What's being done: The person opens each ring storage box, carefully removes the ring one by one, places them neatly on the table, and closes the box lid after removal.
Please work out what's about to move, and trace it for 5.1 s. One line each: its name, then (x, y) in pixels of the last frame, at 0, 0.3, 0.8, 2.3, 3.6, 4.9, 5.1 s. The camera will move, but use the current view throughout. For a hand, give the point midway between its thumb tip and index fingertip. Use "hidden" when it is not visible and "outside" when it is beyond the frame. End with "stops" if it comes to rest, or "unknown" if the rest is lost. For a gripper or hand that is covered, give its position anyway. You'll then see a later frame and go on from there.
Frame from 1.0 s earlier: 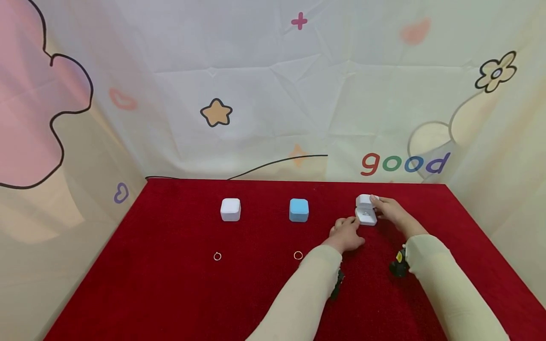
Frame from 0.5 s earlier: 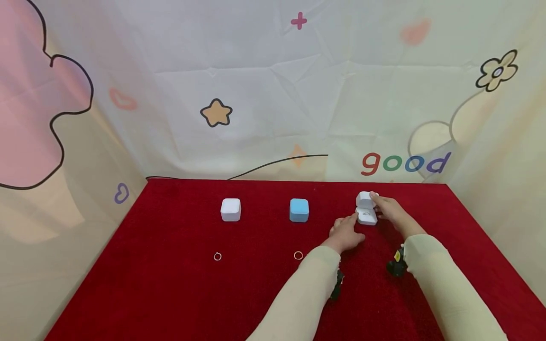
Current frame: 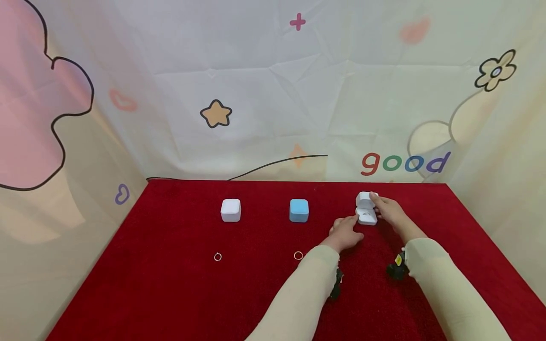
right hand: (369, 195) (374, 194) (378, 199) (367, 212) stops

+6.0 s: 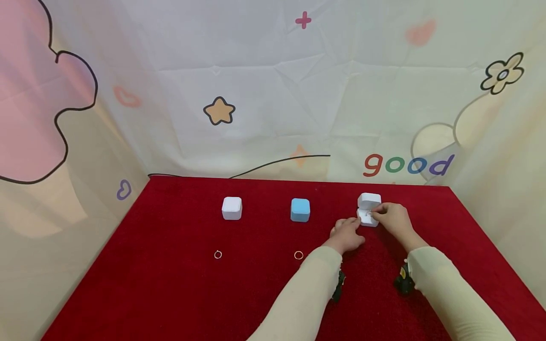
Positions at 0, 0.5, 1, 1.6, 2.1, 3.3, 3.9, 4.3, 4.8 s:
thin silver ring: (370, 214) (372, 214) (373, 214) (374, 212) (377, 211) (380, 215) (382, 218) (383, 222) (382, 228)
right hand: (368, 212) (369, 211) (369, 211) (371, 208) (373, 207) (377, 209) (378, 214) (380, 219) (379, 225)

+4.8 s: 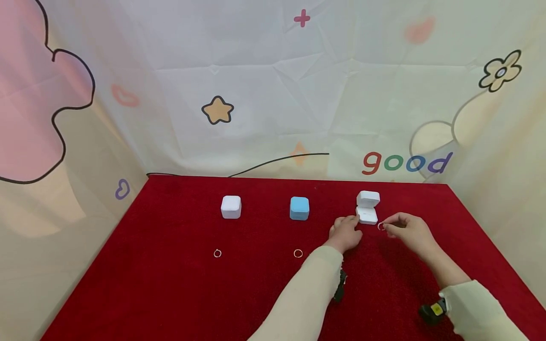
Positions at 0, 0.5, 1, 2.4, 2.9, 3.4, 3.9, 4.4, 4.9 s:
thin silver ring: (381, 226) (381, 233) (385, 241) (388, 258) stops
right hand: (378, 223) (378, 230) (382, 237) (385, 251) stops

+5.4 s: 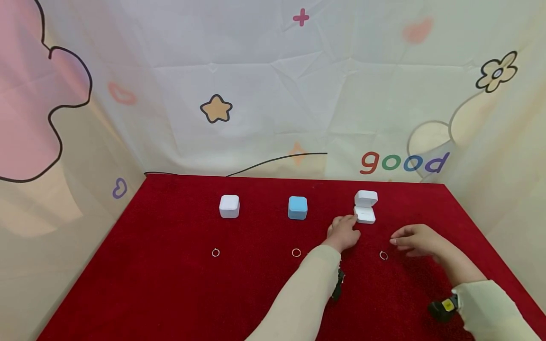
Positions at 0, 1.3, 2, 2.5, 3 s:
right hand: (387, 236) (382, 200) (380, 194) (374, 191) (368, 192)

